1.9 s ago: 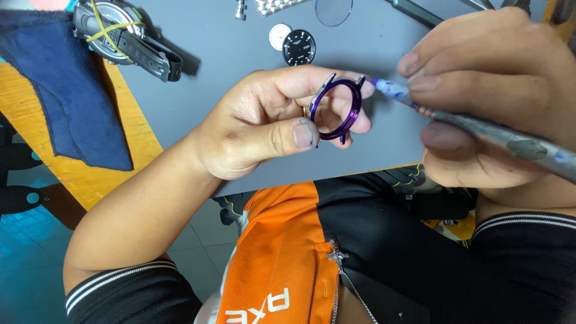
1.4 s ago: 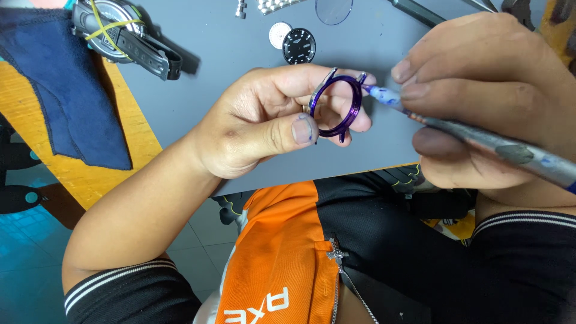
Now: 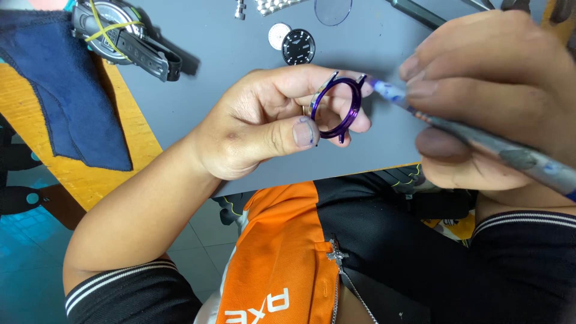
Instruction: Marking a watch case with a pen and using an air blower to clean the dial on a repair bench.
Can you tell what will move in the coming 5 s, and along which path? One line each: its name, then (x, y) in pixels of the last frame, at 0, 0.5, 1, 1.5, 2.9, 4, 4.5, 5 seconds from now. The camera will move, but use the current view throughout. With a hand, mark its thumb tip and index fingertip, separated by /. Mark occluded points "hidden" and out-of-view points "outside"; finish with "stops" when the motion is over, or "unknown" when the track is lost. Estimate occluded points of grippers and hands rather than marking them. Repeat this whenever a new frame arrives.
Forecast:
purple watch case: (337, 108) (336, 103) (334, 109) (335, 115) (324, 121) (333, 108) (348, 101) (342, 84)
blue and silver marker pen: (486, 142) (531, 124) (553, 139) (514, 159) outside (398, 108) (415, 95) (416, 78)
left hand: (315, 136)/(352, 102) (317, 147)/(360, 63) (314, 153)/(356, 65) (312, 157)/(358, 71) (303, 153)/(351, 73) (314, 129)/(354, 68) (314, 102)/(376, 42) (306, 82)/(360, 63)
right hand: (423, 140)/(421, 88) (474, 127)/(484, 67) (502, 150)/(486, 93) (442, 172)/(427, 129) (474, 121)/(498, 81) (333, 128)/(365, 89) (341, 116)/(386, 79) (333, 118)/(393, 62)

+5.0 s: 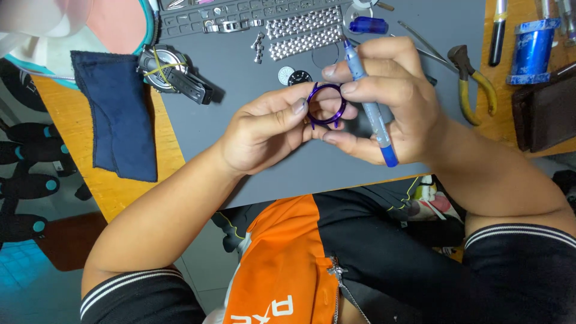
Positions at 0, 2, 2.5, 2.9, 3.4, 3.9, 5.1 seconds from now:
blue and silver marker pen: (369, 101) (384, 57) (384, 63) (384, 69) (383, 77) (393, 94) (407, 130)
clear round watch crystal: (325, 55) (325, 55) (325, 55) (326, 66) (326, 83) (303, 96) (301, 109)
left hand: (304, 107)/(338, 97) (271, 84)/(274, 66) (223, 70)/(213, 49) (238, 72)/(227, 55) (308, 106)/(308, 71) (302, 99)/(308, 83) (298, 109)/(313, 112)
right hand: (322, 131)/(352, 89) (364, 44)/(369, 44) unknown

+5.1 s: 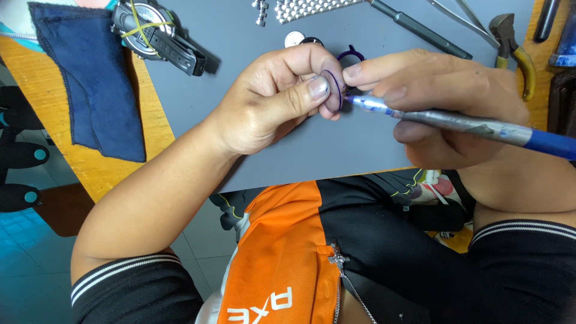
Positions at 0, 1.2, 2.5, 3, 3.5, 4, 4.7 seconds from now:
blue and silver marker pen: (468, 125) (458, 135) (464, 123) (465, 125) (464, 125) (467, 132) (551, 126)
clear round watch crystal: (330, 90) (335, 82) (337, 90) (335, 91) (334, 88) (341, 90) (373, 129)
left hand: (322, 88)/(337, 91) (323, 83)/(338, 84) (324, 97)/(333, 84) (324, 97)/(334, 85) (323, 96)/(333, 84) (325, 96)/(335, 84) (339, 110)/(346, 86)
right hand: (400, 127)/(394, 100) (398, 135)/(389, 105) (402, 128)/(396, 95) (404, 132)/(395, 104) (404, 135)/(395, 104) (404, 138)/(396, 110) (482, 128)/(465, 94)

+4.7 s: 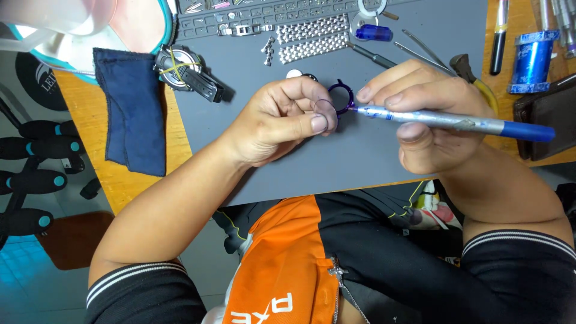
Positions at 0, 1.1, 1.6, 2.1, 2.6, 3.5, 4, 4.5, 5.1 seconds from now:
blue and silver marker pen: (450, 121) (422, 135) (413, 132) (416, 138) (413, 136) (410, 140) (407, 147) (430, 142) (413, 145)
clear round watch crystal: (324, 117) (318, 118) (317, 119) (317, 120) (317, 121) (316, 117) (315, 114) (309, 114) (311, 120)
left hand: (321, 125)/(325, 108) (310, 118)/(319, 113) (310, 119)/(320, 115) (311, 122)/(322, 116) (312, 122)/(320, 117) (310, 117)/(318, 113) (309, 116)/(318, 113) (306, 117)/(308, 113) (308, 124)/(311, 116)
right hand: (407, 124)/(398, 105) (385, 138)/(372, 121) (374, 138)/(366, 118) (372, 145)/(369, 145) (372, 145)/(365, 134) (368, 150)/(358, 132) (363, 144)/(357, 140) (389, 143)/(378, 123) (380, 145)/(367, 127)

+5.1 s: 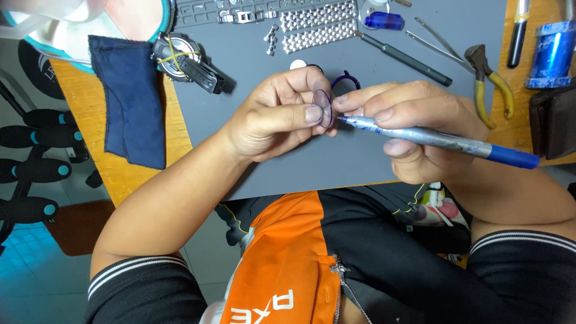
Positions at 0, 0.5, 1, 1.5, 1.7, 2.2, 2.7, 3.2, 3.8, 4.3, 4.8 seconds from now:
blue and silver marker pen: (436, 140) (423, 146) (425, 151) (420, 153) (439, 146) (437, 137) (423, 131) (422, 136) (421, 143) (419, 146) (446, 141)
clear round watch crystal: (322, 109) (324, 106) (324, 106) (325, 107) (321, 97) (320, 97) (321, 101) (322, 101) (324, 100) (324, 99) (319, 103)
left hand: (319, 114)/(322, 105) (319, 113)/(324, 104) (320, 112)/(325, 103) (320, 113)/(326, 104) (318, 106)/(321, 94) (317, 102)/(320, 98) (318, 106)/(323, 100) (318, 107)/(324, 99) (319, 107)/(325, 98) (320, 106)/(326, 96) (319, 112)/(323, 103)
right hand: (399, 138)/(385, 118) (381, 142)/(376, 129) (384, 145)/(375, 131) (384, 156)/(369, 133) (387, 146)/(383, 126) (388, 141)/(383, 118) (381, 135)/(373, 111) (377, 139)/(374, 125) (382, 146)/(370, 129) (378, 146)/(368, 126) (389, 131)/(395, 121)

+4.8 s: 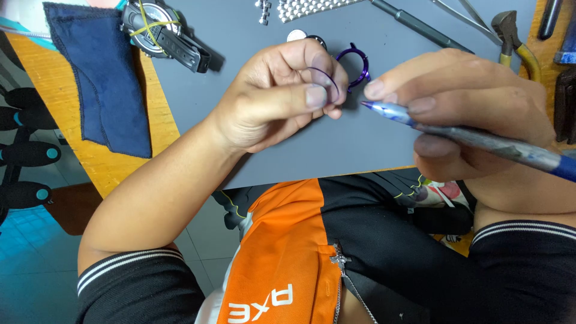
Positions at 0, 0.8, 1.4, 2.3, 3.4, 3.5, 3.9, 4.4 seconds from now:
blue and silver marker pen: (486, 140) (471, 122) (458, 139) (444, 150) (474, 136) (469, 132) (460, 129) (457, 135)
left hand: (320, 98)/(325, 86) (318, 91)/(327, 88) (317, 93)/(329, 91) (318, 93)/(327, 89) (316, 86)/(323, 81) (315, 82)/(321, 81) (318, 88)/(326, 84) (318, 90)/(329, 81)
right hand: (410, 124)/(419, 112) (410, 128)/(399, 94) (400, 145)/(389, 115) (382, 151)/(377, 125) (412, 134)/(410, 108) (409, 133)/(406, 103) (402, 133)/(395, 97) (395, 138)/(391, 105)

